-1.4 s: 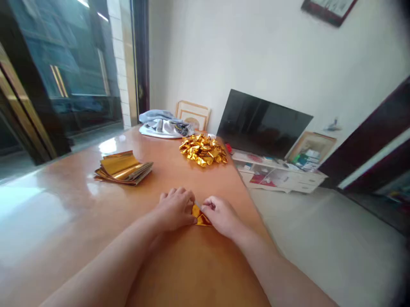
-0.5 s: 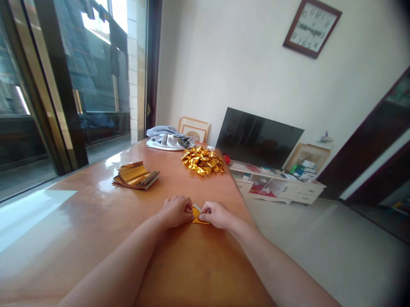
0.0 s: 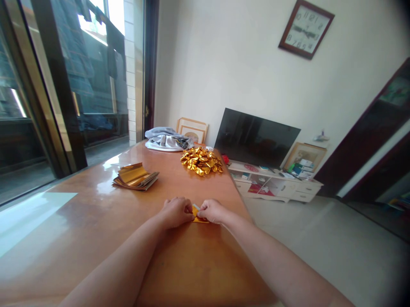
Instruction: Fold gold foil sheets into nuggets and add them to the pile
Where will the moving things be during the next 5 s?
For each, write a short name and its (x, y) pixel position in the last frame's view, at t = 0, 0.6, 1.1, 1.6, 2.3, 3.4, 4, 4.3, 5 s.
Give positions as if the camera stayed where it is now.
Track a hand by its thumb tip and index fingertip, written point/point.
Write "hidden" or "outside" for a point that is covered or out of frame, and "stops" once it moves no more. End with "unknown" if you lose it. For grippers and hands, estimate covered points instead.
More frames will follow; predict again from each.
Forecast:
folded gold foil sheet: (198, 215) (200, 212) (206, 201) (208, 181) (205, 191) (200, 195) (202, 192) (202, 193) (207, 196)
left hand: (193, 216)/(190, 214) (199, 205)/(194, 207) (209, 207)/(202, 215) (207, 187)/(205, 194) (207, 193)/(208, 192) (202, 193)/(205, 195) (205, 192)/(209, 192) (206, 191)/(209, 192) (210, 196)/(212, 198)
right hand: (199, 218)/(204, 220) (204, 211)/(206, 213) (208, 200)/(209, 203) (219, 186)/(212, 185) (211, 193)/(209, 194) (209, 196)/(203, 190) (212, 195)/(207, 188) (212, 197)/(204, 192) (212, 191)/(212, 197)

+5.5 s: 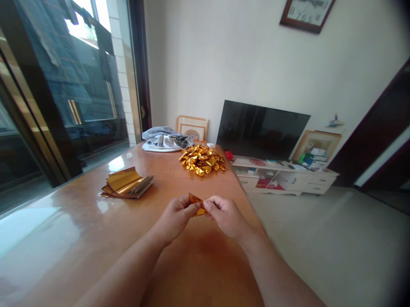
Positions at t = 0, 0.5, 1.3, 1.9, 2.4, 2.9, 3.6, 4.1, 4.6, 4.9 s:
left hand: (202, 205)/(204, 209) (202, 203)/(206, 207) (198, 203)/(200, 206) (191, 195)/(197, 203) (198, 199)/(198, 207) (195, 196)/(198, 208) (189, 194)/(199, 198) (197, 198)/(198, 207) (193, 195)/(195, 203) (197, 197)/(196, 208)
right hand: (206, 204)/(207, 213) (207, 202)/(205, 214) (206, 207)/(208, 217) (209, 206)/(211, 216) (207, 208)/(208, 217) (206, 207)/(209, 217) (207, 206)/(209, 216) (207, 204)/(210, 218) (215, 196)/(213, 208) (207, 202)/(207, 210)

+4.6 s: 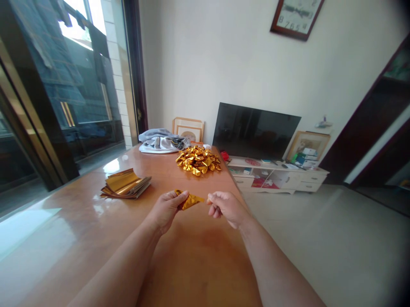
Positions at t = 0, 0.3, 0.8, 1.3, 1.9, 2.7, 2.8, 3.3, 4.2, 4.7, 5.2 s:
folded gold foil sheet: (190, 200) (191, 203) (194, 203) (194, 202) (190, 197) (183, 196) (182, 197) (190, 203) (189, 202) (192, 203) (191, 207)
left hand: (190, 193)/(192, 201) (193, 195)/(193, 205) (191, 195)/(193, 200) (189, 195)/(193, 198) (186, 190)/(188, 194) (182, 191)/(186, 197) (183, 192)/(186, 200) (189, 196)/(192, 198) (185, 193)/(185, 200) (184, 193)/(185, 198) (187, 196)/(186, 203)
right hand: (210, 194)/(208, 204) (203, 199)/(203, 206) (204, 200)/(205, 207) (204, 199)/(204, 205) (201, 194)/(203, 200) (189, 189)/(187, 182) (186, 193)/(183, 188) (191, 195)/(190, 200) (191, 195)/(190, 201) (192, 193)/(193, 200) (189, 198)/(189, 203)

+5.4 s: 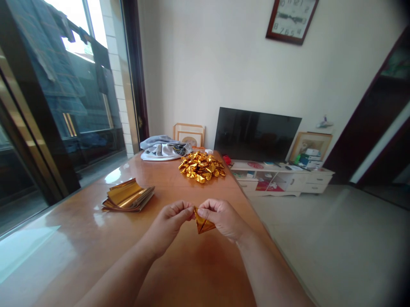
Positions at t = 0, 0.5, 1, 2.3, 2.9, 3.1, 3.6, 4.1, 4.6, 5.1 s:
folded gold foil sheet: (203, 222) (204, 221) (200, 218) (197, 215) (196, 219) (195, 221) (199, 221) (196, 220) (193, 216) (190, 212)
left hand: (195, 209)/(196, 215) (194, 209)/(195, 212) (194, 206)/(191, 210) (193, 208)/(192, 210) (194, 206)/(193, 215) (193, 206)/(191, 217) (190, 203)/(193, 214) (192, 206)/(191, 214) (188, 202)/(187, 210) (183, 200)/(183, 206)

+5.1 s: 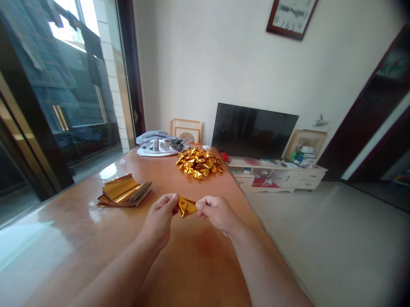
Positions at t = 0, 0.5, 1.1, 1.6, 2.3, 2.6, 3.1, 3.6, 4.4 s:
folded gold foil sheet: (186, 207) (188, 212) (190, 212) (189, 218) (188, 212) (188, 212) (191, 203) (191, 204) hidden
left hand: (180, 195)/(180, 202) (181, 196)/(179, 195) (191, 206)/(187, 214) (194, 209)/(189, 215) (190, 205)/(189, 210) stops
right hand: (198, 204)/(198, 212) (200, 209)/(201, 217) (201, 201)/(200, 210) (198, 209)/(199, 216) (197, 204)/(196, 209) (198, 203)/(197, 207) (196, 203)/(194, 205) (196, 201)/(194, 206) (201, 199)/(200, 202)

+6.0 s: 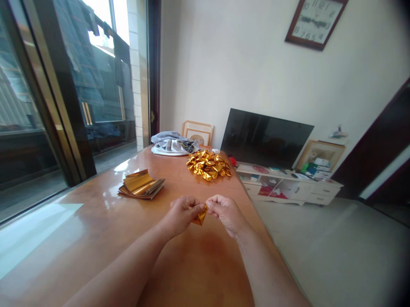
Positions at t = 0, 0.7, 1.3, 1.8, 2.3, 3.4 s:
folded gold foil sheet: (201, 216) (207, 201) (196, 199) (200, 214) (200, 214) hidden
left hand: (205, 204)/(203, 212) (193, 202)/(197, 199) (195, 195)/(194, 202) (203, 209)/(202, 218) (200, 208)/(198, 217) (204, 209)/(201, 217)
right hand: (209, 202)/(208, 207) (220, 193)/(220, 197) (210, 201)/(210, 204) (208, 201)/(207, 203) (206, 203)/(205, 205) (209, 205)/(208, 211)

